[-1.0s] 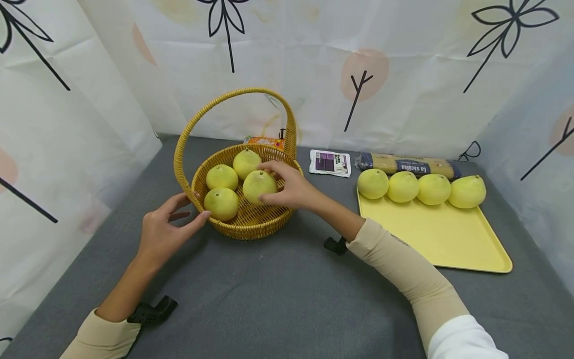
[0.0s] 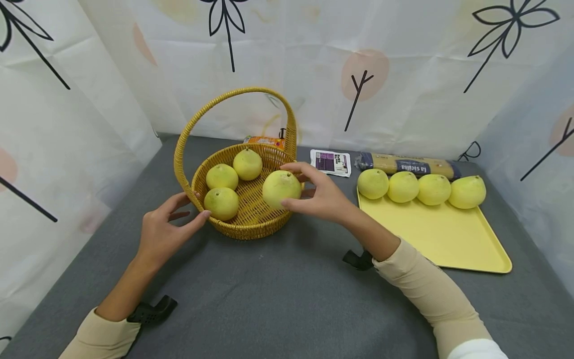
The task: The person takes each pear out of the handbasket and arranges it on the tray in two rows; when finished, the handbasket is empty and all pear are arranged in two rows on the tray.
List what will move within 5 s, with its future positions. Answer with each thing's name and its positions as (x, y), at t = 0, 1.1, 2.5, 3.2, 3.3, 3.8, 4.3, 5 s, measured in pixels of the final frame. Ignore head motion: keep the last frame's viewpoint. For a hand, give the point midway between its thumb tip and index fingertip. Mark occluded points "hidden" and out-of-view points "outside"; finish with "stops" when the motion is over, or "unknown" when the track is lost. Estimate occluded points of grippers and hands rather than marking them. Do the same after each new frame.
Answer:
yellow-green pear: (281, 189) (327, 195) (376, 206) stops
right hand: (280, 185) (329, 191) (377, 201) (378, 202) (378, 202) (381, 203) (381, 202) (338, 179)

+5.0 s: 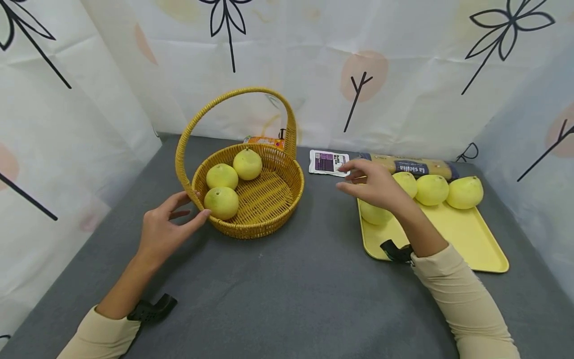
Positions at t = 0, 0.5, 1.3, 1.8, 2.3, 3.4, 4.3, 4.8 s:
yellow-green pear: (248, 165) (248, 165) (247, 164) (247, 164) (250, 171) (257, 172) (275, 182) (296, 185)
right hand: (337, 179) (268, 169) (246, 162) (245, 164) (248, 169) (255, 171) (273, 180) (295, 183)

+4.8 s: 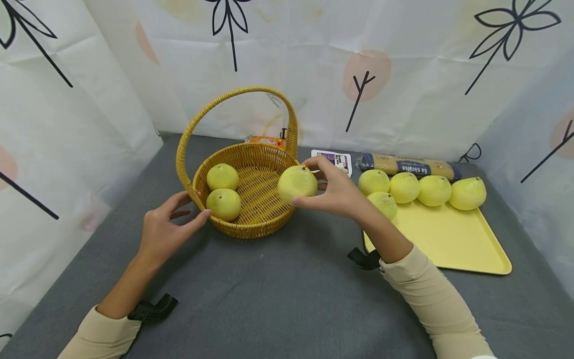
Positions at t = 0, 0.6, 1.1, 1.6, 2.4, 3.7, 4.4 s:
yellow-green pear: (297, 185) (326, 194) (360, 201) (408, 195) (417, 207) (414, 213) (413, 213)
right hand: (297, 184) (328, 192) (357, 197) (406, 188) (414, 201) (409, 203) (341, 174)

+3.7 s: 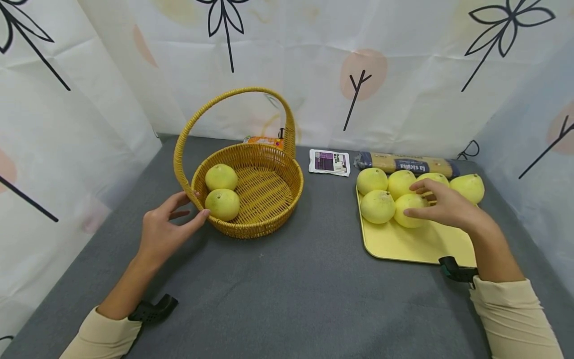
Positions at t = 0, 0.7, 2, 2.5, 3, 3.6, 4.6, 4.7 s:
yellow-green pear: (222, 204) (222, 204) (220, 203) (221, 204) (221, 204) (226, 203) (253, 198) (256, 197)
right hand: (407, 200) (339, 172) (215, 201) (216, 202) (216, 203) (219, 202) (250, 195) (255, 194)

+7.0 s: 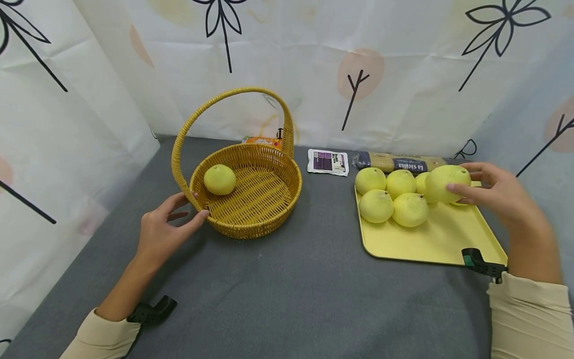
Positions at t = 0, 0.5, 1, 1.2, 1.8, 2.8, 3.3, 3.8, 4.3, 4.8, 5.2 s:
yellow-green pear: (448, 184) (445, 205) (443, 212) stops
right hand: (451, 177) (448, 199) (447, 206) (448, 202) (421, 165) (261, 164) (224, 172) (221, 175) (215, 178) (212, 181) (219, 172)

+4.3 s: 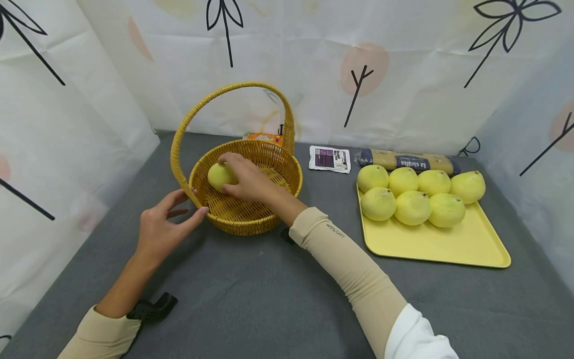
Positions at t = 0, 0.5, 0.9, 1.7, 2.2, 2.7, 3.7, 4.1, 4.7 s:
yellow-green pear: (222, 177) (220, 179) (229, 174) (256, 173) (273, 178) (308, 182) (428, 158) (477, 172) (485, 200)
right hand: (216, 175) (213, 178) (220, 169) (251, 166) (267, 170) (305, 174) (433, 147) (485, 158) (496, 189)

